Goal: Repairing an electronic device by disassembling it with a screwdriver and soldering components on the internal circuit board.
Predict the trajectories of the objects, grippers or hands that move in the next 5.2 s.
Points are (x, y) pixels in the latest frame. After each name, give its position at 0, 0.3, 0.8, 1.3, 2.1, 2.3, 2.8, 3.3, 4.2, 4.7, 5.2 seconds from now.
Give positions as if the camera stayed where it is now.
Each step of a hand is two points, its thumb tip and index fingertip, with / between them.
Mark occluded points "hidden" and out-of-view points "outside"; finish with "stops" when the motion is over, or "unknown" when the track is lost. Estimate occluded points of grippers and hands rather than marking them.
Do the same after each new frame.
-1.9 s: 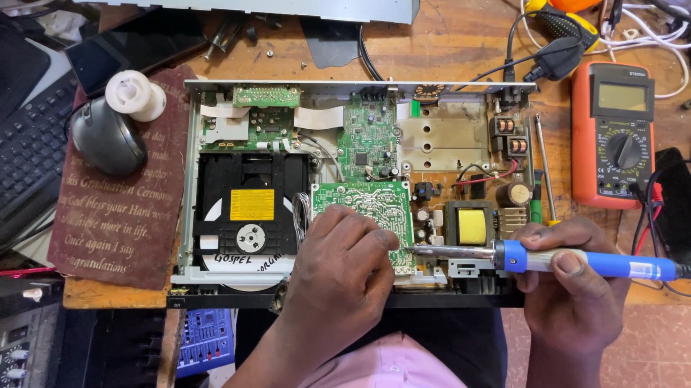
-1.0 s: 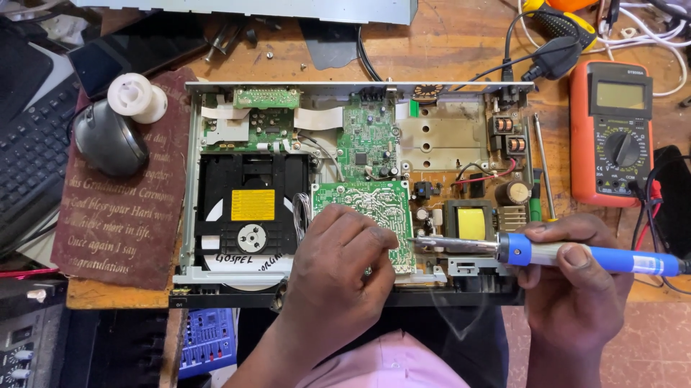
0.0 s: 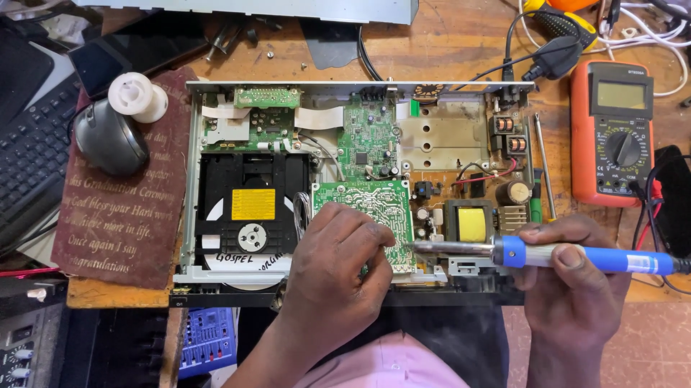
blue soldering iron: (539, 255) (543, 253) (542, 257) (541, 254) (542, 259) (539, 258) (539, 260) (538, 254) (535, 257) (539, 259) (563, 254)
right hand: (562, 255)/(533, 235) (571, 252)/(540, 233) (567, 258)/(541, 244) (564, 253)/(537, 236) (566, 259)/(537, 245) (563, 258)/(529, 243) (560, 264)/(531, 246) (560, 255)/(530, 239) (556, 256)/(526, 242) (559, 256)/(535, 239) (597, 261)/(561, 233)

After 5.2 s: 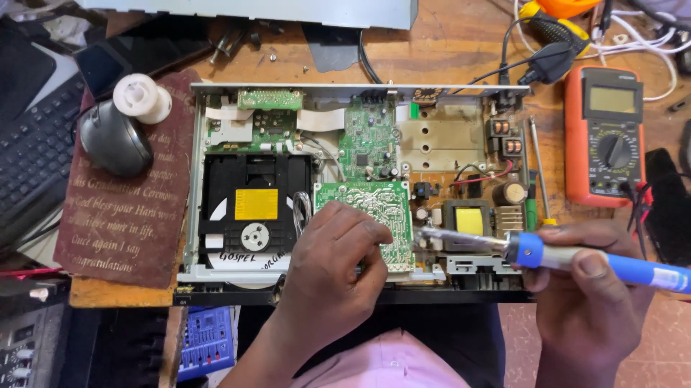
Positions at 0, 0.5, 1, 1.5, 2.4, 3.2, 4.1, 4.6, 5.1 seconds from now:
blue soldering iron: (555, 257) outside (657, 147) (547, 241) (510, 240) stops
left hand: (372, 249)/(385, 246) (369, 249)/(380, 244) (374, 244)/(381, 243) (359, 257)/(372, 259) (362, 254)/(370, 253) (365, 254)/(371, 251) (371, 254)/(375, 251) (373, 255)/(375, 252) (376, 254)/(376, 251)
right hand: (586, 263)/(553, 236) outside (687, 143)/(661, 121) (564, 239)/(545, 231) (525, 234)/(507, 224) (523, 234)/(504, 226) (526, 236)/(506, 226) (524, 241)/(505, 228) (527, 245)/(507, 230)

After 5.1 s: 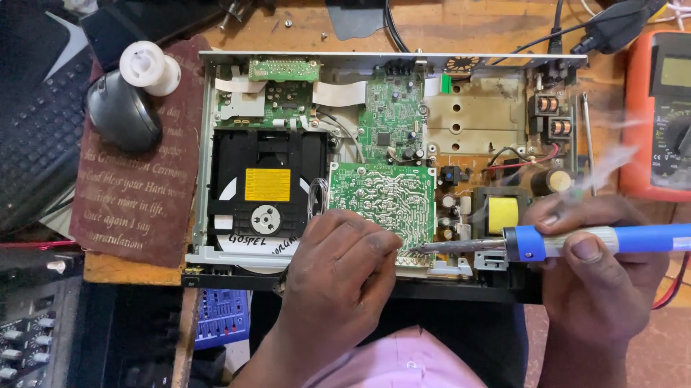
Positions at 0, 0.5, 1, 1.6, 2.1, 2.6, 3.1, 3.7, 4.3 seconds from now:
left hand: (395, 247)/(395, 244) (383, 245)/(393, 243) (378, 247)/(397, 250) (385, 249)/(403, 241) stops
right hand: (579, 246)/(552, 226) (580, 243)/(551, 222) (590, 236)/(564, 217) (580, 234)/(553, 220) (583, 235)/(553, 218) (579, 233)/(554, 216) (581, 233)/(554, 217) (578, 234)/(555, 218) (581, 229)/(551, 217)

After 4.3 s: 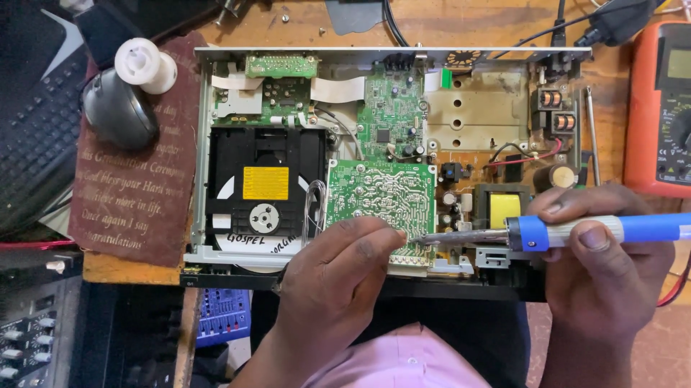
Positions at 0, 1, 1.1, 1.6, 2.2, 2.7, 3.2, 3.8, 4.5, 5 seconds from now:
blue soldering iron: (558, 234) (556, 233) (557, 232) (557, 232) (556, 233) (558, 230) (564, 230) (551, 237) (544, 238) (542, 238)
left hand: (385, 248)/(400, 237) (387, 249)/(399, 240) (386, 248)/(401, 239) (384, 239)/(385, 211) (388, 240)/(383, 237) (371, 246)/(383, 244) (377, 244)/(386, 247) (362, 257)/(373, 262) stops
right hand: (583, 228)/(552, 216) (579, 226)/(551, 212) (579, 226)/(549, 214) (583, 228)/(554, 214) (579, 227)/(550, 213) (582, 224)/(554, 211) (589, 226)/(562, 214) (581, 236)/(547, 213) (567, 239)/(535, 215) (565, 237)/(531, 216)

